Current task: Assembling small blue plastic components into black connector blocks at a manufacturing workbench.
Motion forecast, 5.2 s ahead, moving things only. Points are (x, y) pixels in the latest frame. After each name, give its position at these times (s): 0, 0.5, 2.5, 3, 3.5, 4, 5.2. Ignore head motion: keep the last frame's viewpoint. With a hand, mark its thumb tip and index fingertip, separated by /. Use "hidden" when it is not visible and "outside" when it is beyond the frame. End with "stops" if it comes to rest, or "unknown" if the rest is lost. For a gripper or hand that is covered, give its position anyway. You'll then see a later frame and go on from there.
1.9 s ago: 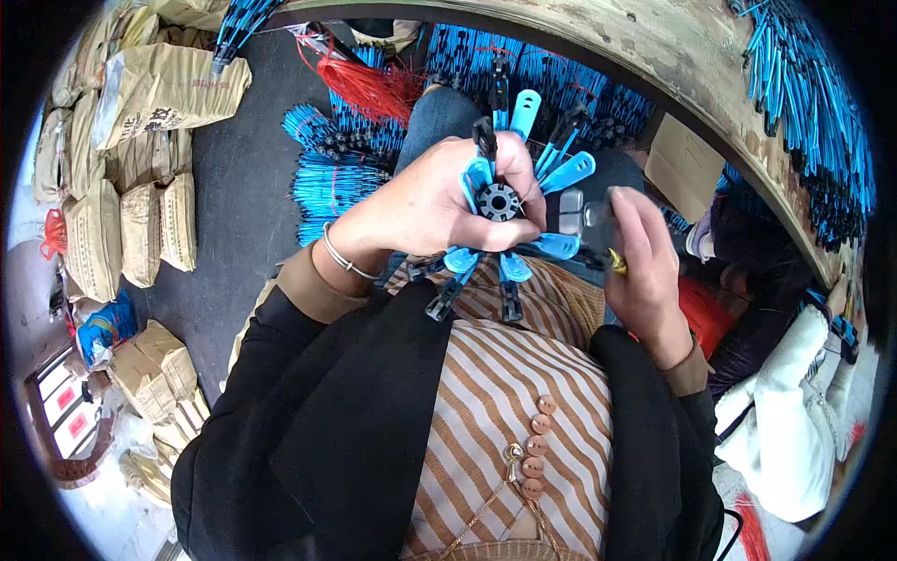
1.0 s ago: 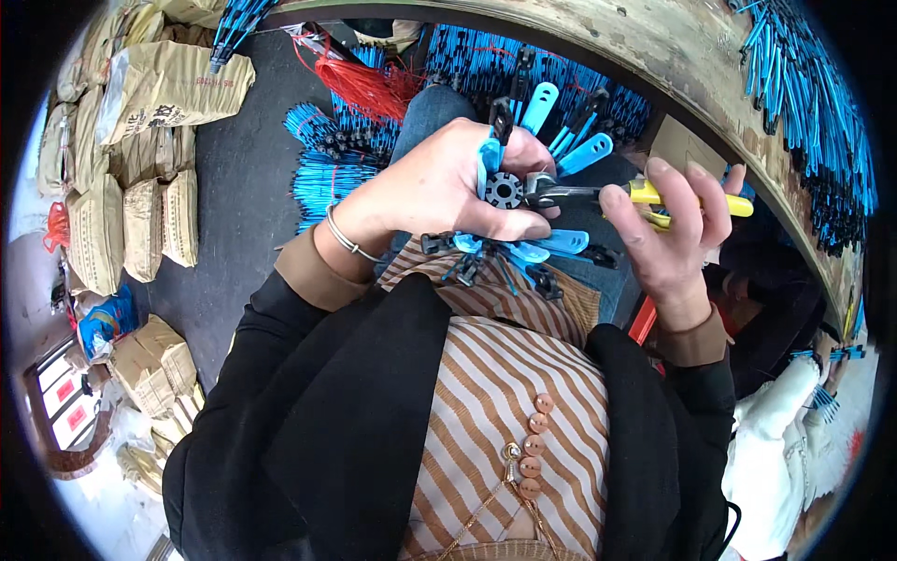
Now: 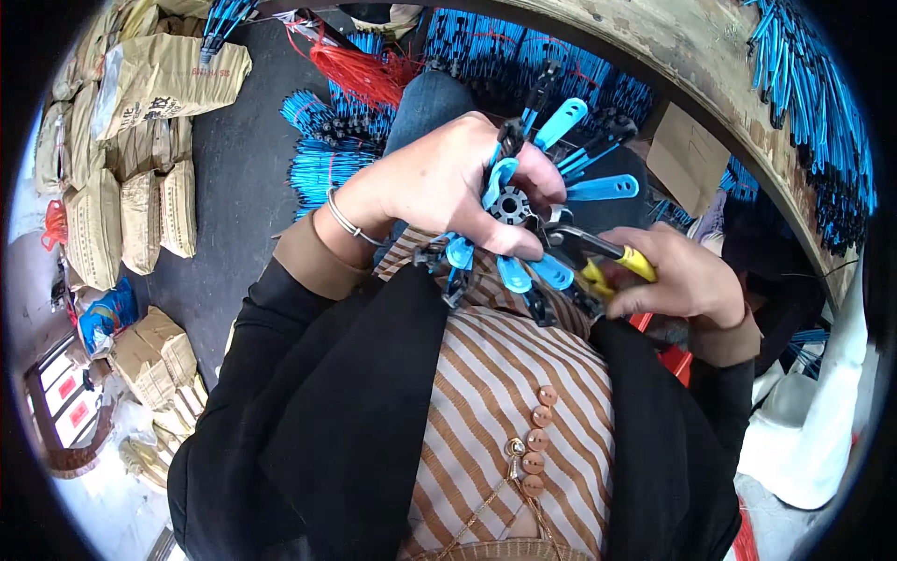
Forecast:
blue umbrella rib frame with round hub: (510, 206) (474, 187) (471, 178) (454, 186) outside outside outside
yellow-handled pliers: (596, 255) (573, 227) (550, 214) (566, 213) (826, 113) (758, 33) (755, 4)
left hand: (523, 261)/(544, 216) (500, 234)/(521, 190) (503, 224)/(508, 180) (506, 243)/(515, 197) outside outside outside
right hand: (618, 304)/(584, 254) (596, 278)/(599, 216) (586, 254)/(562, 211) (642, 246)/(610, 196) (754, 164)/(762, 128) (719, 112)/(736, 77) (809, 64)/(806, 72)

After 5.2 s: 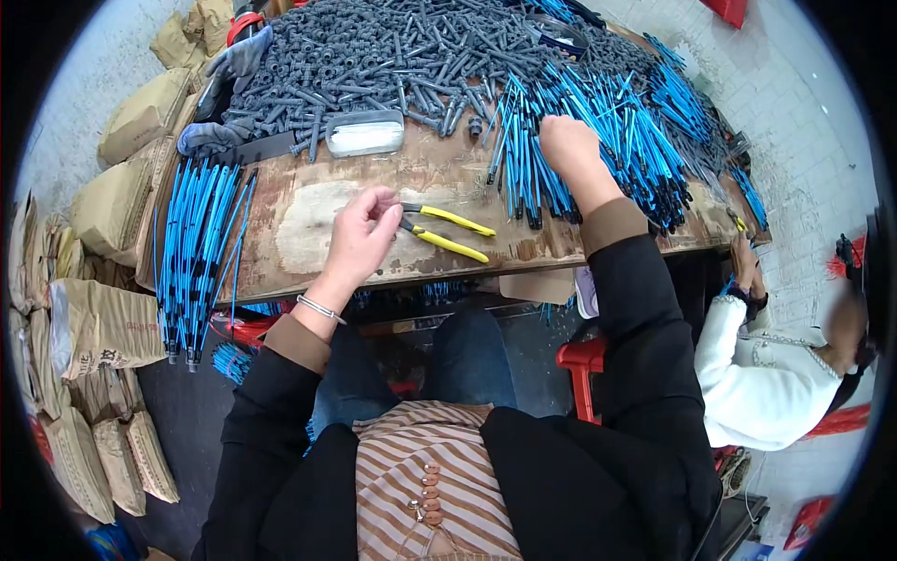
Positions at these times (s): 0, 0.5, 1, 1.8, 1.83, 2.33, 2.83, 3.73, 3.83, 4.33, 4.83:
bunch of blue ribs with black connectors: hidden hidden hidden (500, 78) (490, 82) (415, 150) (375, 215) (392, 231) (391, 242) (367, 249) (377, 249)
left hand: (399, 225)/(397, 205) (416, 245)/(419, 230) (411, 247)/(416, 234) (392, 227)/(393, 210) (390, 220)/(389, 204) (327, 165)/(348, 150) (365, 203)/(355, 183) (354, 205)/(355, 197) (355, 207)/(364, 197) (348, 225)/(359, 214) (349, 210)/(361, 201)
right hand: (549, 132)/(552, 138) (489, 142)/(493, 143) (544, 133)/(543, 130) (518, 100)/(526, 88) (505, 103)/(513, 92) (430, 181)/(457, 173) (381, 225)/(379, 236) (410, 243)/(410, 240) (413, 246)/(419, 242) (534, 138)/(545, 137) (508, 134)/(521, 128)

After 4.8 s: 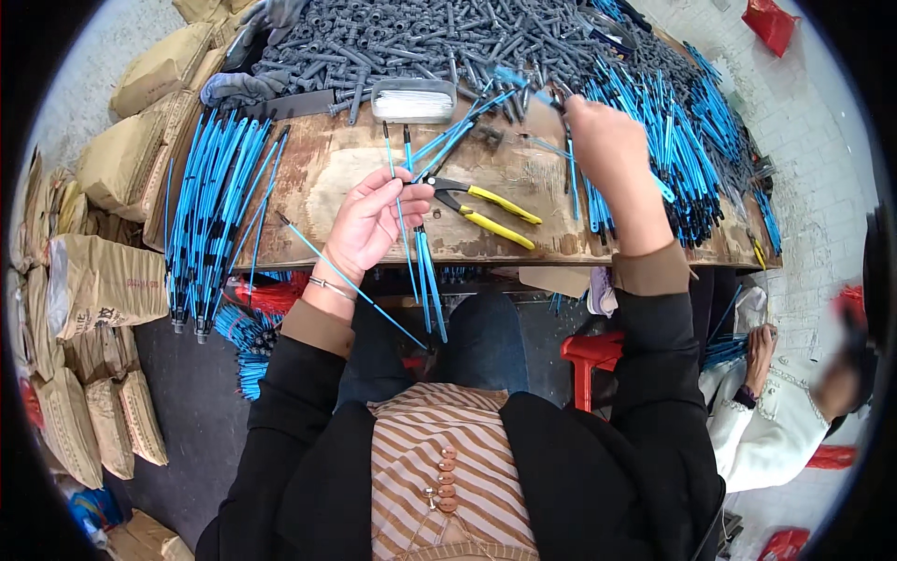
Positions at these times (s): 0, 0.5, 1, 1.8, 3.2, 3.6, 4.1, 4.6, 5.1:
bunch of blue ribs with black connectors: (418, 224) (419, 227) (411, 221) (411, 220) (397, 228) (409, 229) (409, 222) (392, 217) (411, 218)
left hand: (391, 181)/(405, 172) (380, 185)/(388, 175) (383, 189)/(387, 179) (384, 188)/(393, 179) (370, 197)/(380, 184) (378, 196)/(392, 183) (380, 200)/(392, 179) (368, 199)/(374, 183) (398, 188)/(405, 174)
right hand: (567, 125)/(580, 120) (448, 242)/(450, 247) (475, 117)/(486, 134) (471, 102)/(477, 106) (573, 151)/(583, 155) (592, 117)/(598, 114) (455, 244)/(460, 241) (587, 152)/(588, 148) (595, 124)/(598, 120)

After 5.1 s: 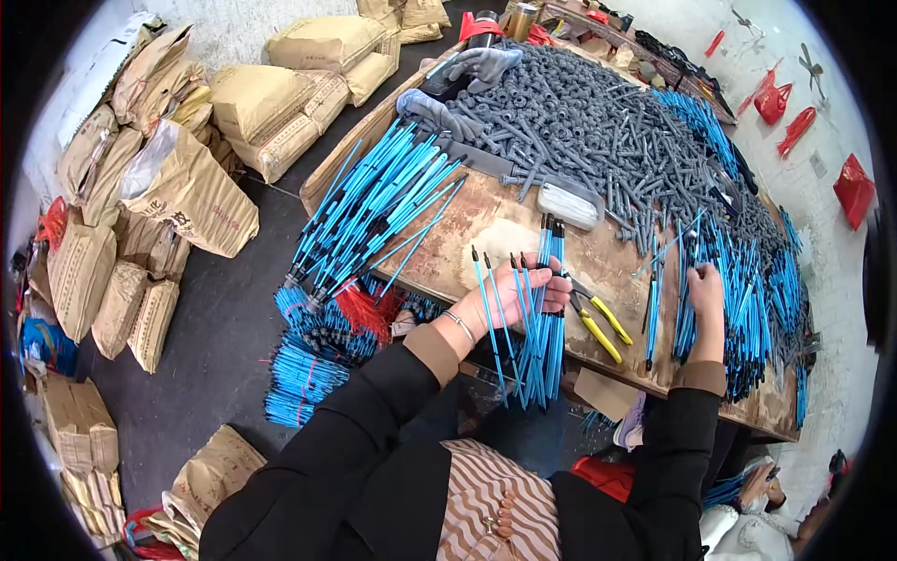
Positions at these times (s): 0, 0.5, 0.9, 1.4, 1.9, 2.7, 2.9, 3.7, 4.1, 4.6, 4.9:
bunch of blue ribs with black connectors: (544, 302) (541, 310) (544, 301) (548, 304) (550, 309) (536, 306) (540, 306) (541, 307) (533, 307) (551, 314) (556, 319)
left hand: (545, 274)/(553, 265) (530, 273)/(546, 266) (528, 276)/(537, 261) (529, 273)/(545, 255) (530, 275)/(543, 258) (525, 275)/(538, 258) (526, 272)/(539, 255) (531, 273)/(544, 256) (522, 276)/(536, 258) (552, 299)/(562, 279) (561, 306)/(571, 283)
right hand: (692, 274)/(694, 270) (579, 317)/(580, 321) (638, 269)/(645, 276) (680, 278)/(683, 285) (574, 309)/(575, 317) (696, 297)/(698, 303) (700, 294)/(699, 301) (686, 328)/(691, 331) (762, 360)/(768, 353) (583, 347)/(578, 354) (578, 363)/(577, 367)

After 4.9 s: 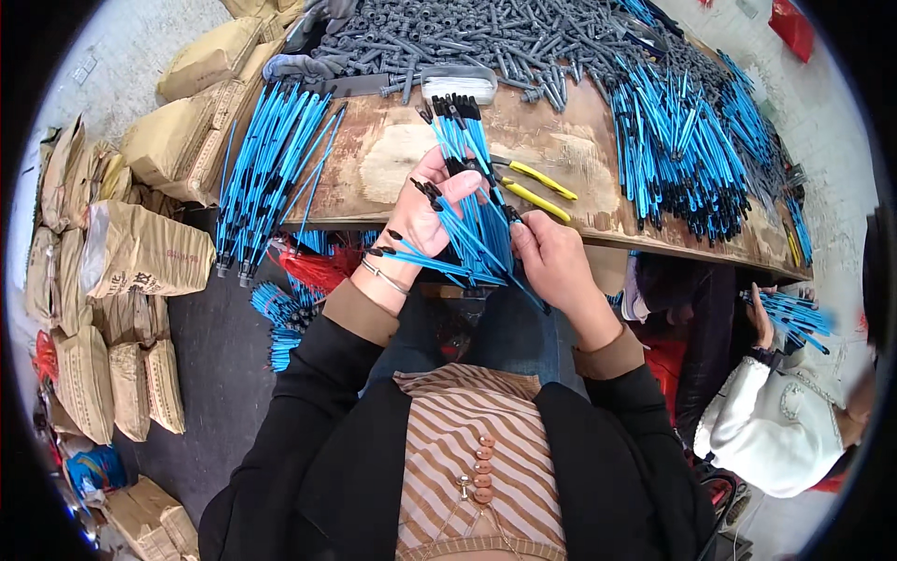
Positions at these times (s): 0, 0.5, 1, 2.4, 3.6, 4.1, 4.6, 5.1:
yellow-handled pliers: (516, 178) (516, 178) (518, 172) (541, 168) stops
bunch of blue ribs with black connectors: (471, 194) (468, 235) (456, 200) (443, 213) stops
thin metal wire: hidden hidden hidden hidden (481, 181) (481, 173) (478, 165) (469, 160)
left hand: (466, 176)/(470, 150) (469, 245)/(477, 217) (465, 214)/(466, 186) (452, 211)/(460, 199) (448, 226)/(453, 205) (452, 224)/(458, 203) (450, 226)/(459, 207) (450, 228)/(459, 211)
right hand: (517, 233)/(521, 239) (494, 273)/(499, 276) (523, 194)/(526, 165) (460, 80)/(464, 80) (496, 202)/(494, 200) (501, 183)/(495, 169) (501, 173)/(494, 161) (498, 162)/(488, 157)

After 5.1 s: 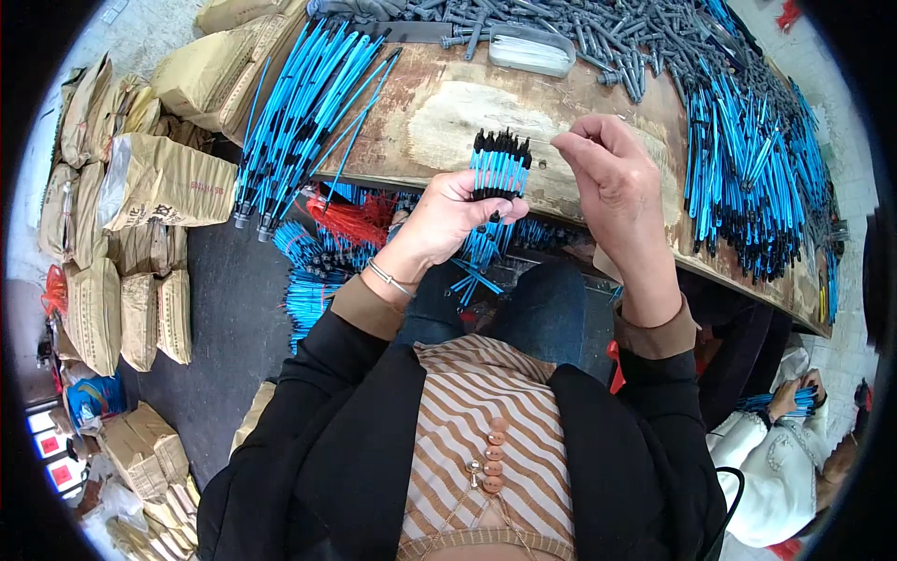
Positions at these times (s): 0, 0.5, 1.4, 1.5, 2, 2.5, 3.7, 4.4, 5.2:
thin metal wire: (541, 142) (536, 140) (525, 136) (526, 136) (521, 143) hidden hidden hidden hidden
right hand: (573, 151)/(563, 144) (564, 155)/(555, 142) (550, 149)/(541, 139) (551, 150)/(543, 139) (547, 149)/(539, 135) (564, 97)/(562, 71) (575, 172)/(566, 157) (585, 193)/(570, 172) unknown

